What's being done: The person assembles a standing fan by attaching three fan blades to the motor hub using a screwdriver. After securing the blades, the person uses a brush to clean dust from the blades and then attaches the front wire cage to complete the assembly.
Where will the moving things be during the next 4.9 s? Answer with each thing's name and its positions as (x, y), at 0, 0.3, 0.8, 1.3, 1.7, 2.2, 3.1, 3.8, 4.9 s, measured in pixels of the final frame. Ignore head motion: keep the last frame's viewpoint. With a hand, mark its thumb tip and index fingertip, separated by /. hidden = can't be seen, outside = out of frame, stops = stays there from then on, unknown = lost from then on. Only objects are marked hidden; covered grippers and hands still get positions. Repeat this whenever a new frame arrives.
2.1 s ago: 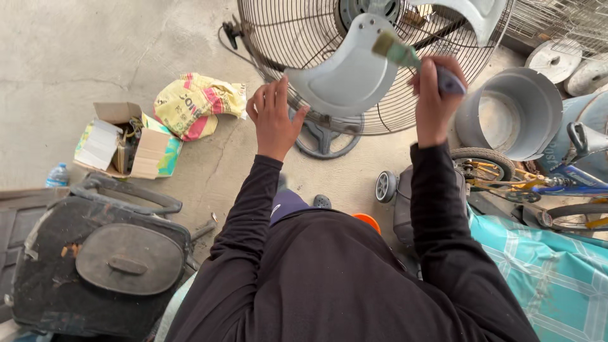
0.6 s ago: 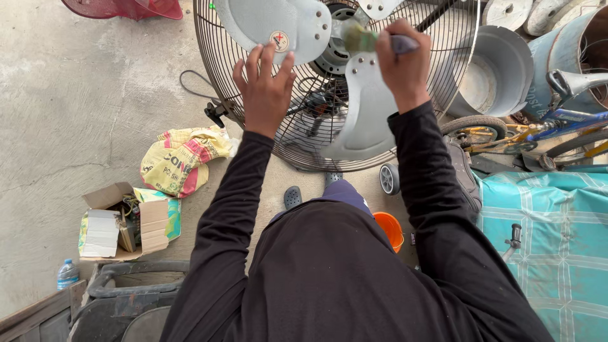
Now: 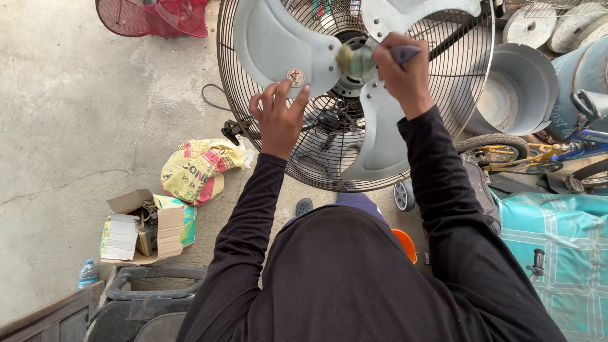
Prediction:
paintbrush with purple handle: (376, 58) (409, 57) (409, 33) (441, 55) (403, 115) (415, 104) (409, 190) (409, 191) (408, 180)
gray three-blade fan rotor: (357, 59) (358, 57) (358, 56) (359, 55) (362, 58) (364, 57) (362, 71) (365, 61) (346, 74)
left hand: (302, 102)/(307, 89) (301, 99)/(304, 87) (303, 99)/(305, 88) (307, 100)/(304, 87) (309, 101)/(307, 88) (311, 99)/(309, 87) (313, 94)/(312, 81) (339, 145)/(333, 138) (348, 173)/(342, 182)
right hand: (386, 46)/(383, 54) (407, 42)/(403, 48) (409, 30)/(409, 39) (444, 46)/(440, 56) (416, 97)/(412, 101) (413, 99)/(410, 105) (415, 188)/(410, 185) (415, 191)/(408, 189) (412, 178)/(412, 180)

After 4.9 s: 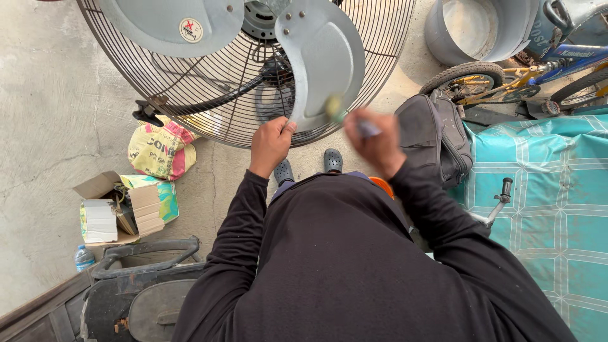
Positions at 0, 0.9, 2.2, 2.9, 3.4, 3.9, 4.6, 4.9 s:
paintbrush with purple handle: (350, 119) (333, 56) (321, 64) (333, 119) (333, 130) (370, 97) (357, 40) (356, 25)
gray three-blade fan rotor: (264, 3) outside outside outside (263, 0) outside (261, 3) (260, 5)
left hand: (294, 122)/(290, 133) (292, 123)/(289, 133) (297, 126)/(292, 139) (276, 114)/(295, 133) (279, 114)/(291, 127) (291, 125)/(288, 137) stops
right hand: (353, 116)/(355, 118) (332, 27)/(332, 41) (316, 40)/(317, 49) (337, 114)/(335, 118) (343, 120)/(342, 121) (370, 84)/(369, 90) (348, 36)/(352, 41) (348, 29)/(352, 36)

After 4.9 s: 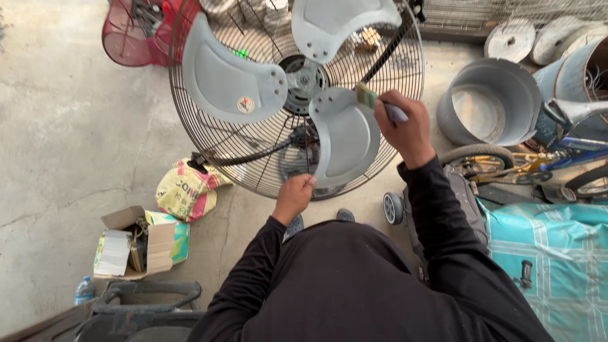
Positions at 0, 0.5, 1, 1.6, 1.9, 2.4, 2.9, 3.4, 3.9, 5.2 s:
paintbrush with purple handle: (381, 105) (354, 112) (353, 104) (366, 100) (385, 109) (395, 144) (399, 166) (359, 199) (389, 177) (353, 96)
gray three-blade fan rotor: (304, 80) (305, 79) (307, 80) (307, 81) (307, 81) (302, 80) (296, 74) (302, 81) (301, 81) (317, 70)
left hand: (313, 178)/(310, 188) (314, 179)/(312, 188) (315, 180)/(312, 190) (314, 182)/(311, 193) (315, 182)/(312, 192) (314, 180)/(310, 192) (318, 177)/(313, 189) (292, 181)/(291, 189) (297, 168)/(283, 153) (297, 173)/(302, 164)
right hand: (374, 107)/(377, 112) (355, 105)/(353, 109) (354, 103)/(351, 105) (372, 97)/(372, 99) (385, 109)/(388, 112) (391, 140)/(392, 141) (391, 178)/(389, 175) (363, 196)/(357, 194) (398, 174)/(390, 173) (353, 99)/(355, 105)

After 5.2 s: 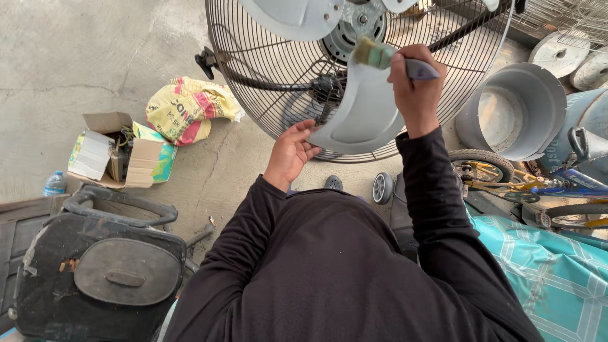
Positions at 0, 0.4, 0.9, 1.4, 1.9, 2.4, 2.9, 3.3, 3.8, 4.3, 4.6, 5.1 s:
paintbrush with purple handle: (395, 61) (360, 134) (368, 134) (365, 153) (374, 145) (374, 106) (354, 140) (405, 137) (408, 78) (352, 148) (420, 103) (399, 65)
gray three-blade fan rotor: (362, 19) (353, 13) (342, 34) (349, 49) (345, 30) (346, 24) (348, 28) (353, 21) stops
left hand: (305, 131)/(313, 123) (288, 125)/(307, 116) (276, 123)/(313, 121) (272, 116)/(318, 126) (273, 114)/(315, 125) (281, 115)/(314, 123) (294, 121)/(314, 121) (301, 130)/(308, 121) stops
right hand: (394, 65)/(393, 72) (369, 121)/(365, 120) (364, 140)/(359, 140) (353, 157)/(348, 154) (371, 145)/(367, 143) (370, 103)/(369, 107) (354, 142)/(348, 144) (413, 125)/(406, 130) (406, 81)/(408, 79) (356, 140)/(351, 145) (424, 90)/(416, 97) (397, 63)/(390, 68)

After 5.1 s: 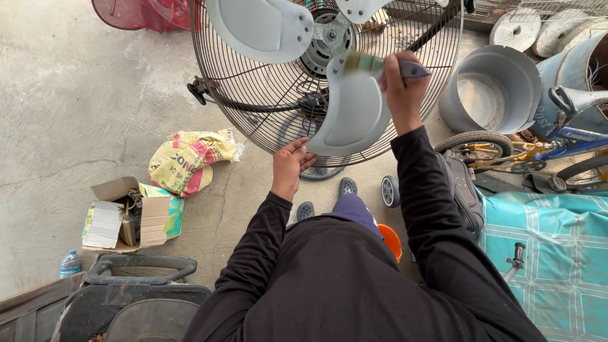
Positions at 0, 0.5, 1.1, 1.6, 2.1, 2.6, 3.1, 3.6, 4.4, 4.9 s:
paintbrush with purple handle: (385, 66) (364, 85) (366, 85) (381, 65) (401, 73) (380, 50) (384, 57) (390, 68) (399, 152) (364, 159)
gray three-blade fan rotor: (332, 35) (329, 36) (328, 37) (330, 37) (327, 32) (328, 35) (329, 35) (328, 36) (328, 55) (331, 36)
right hand: (383, 65)/(377, 70) (375, 70)/(371, 73) (380, 65)/(374, 73) (381, 67)/(377, 71) (390, 83)/(384, 88) (371, 52)/(367, 60) (384, 51)/(380, 59) (390, 49)/(389, 59) (389, 151)/(385, 152) (368, 153)/(362, 155)

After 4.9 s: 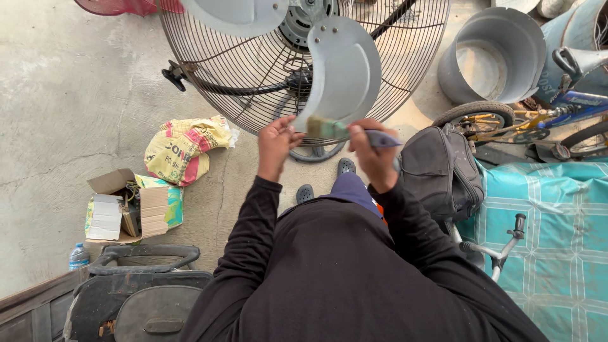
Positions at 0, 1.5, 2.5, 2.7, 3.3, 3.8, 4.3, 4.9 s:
paintbrush with purple handle: (352, 133) (342, 41) (342, 96) (327, 117) (320, 129) (384, 57) (393, 43) (381, 57)
gray three-blade fan rotor: (312, 4) outside (305, 5) (304, 8) (301, 18) (304, 12) (303, 7) (306, 5)
left hand: (287, 127)/(289, 115) (272, 120)/(282, 115) (247, 121)/(292, 116) (246, 121)/(293, 114) (256, 119)/(292, 117) (280, 122)/(287, 117) stops
right hand: (357, 127)/(350, 129) (337, 47)/(333, 52) (339, 88)/(337, 91) (329, 110)/(327, 112) (324, 125)/(320, 126) (380, 63)/(381, 60) (392, 25)/(390, 40) (382, 35)/(378, 45)

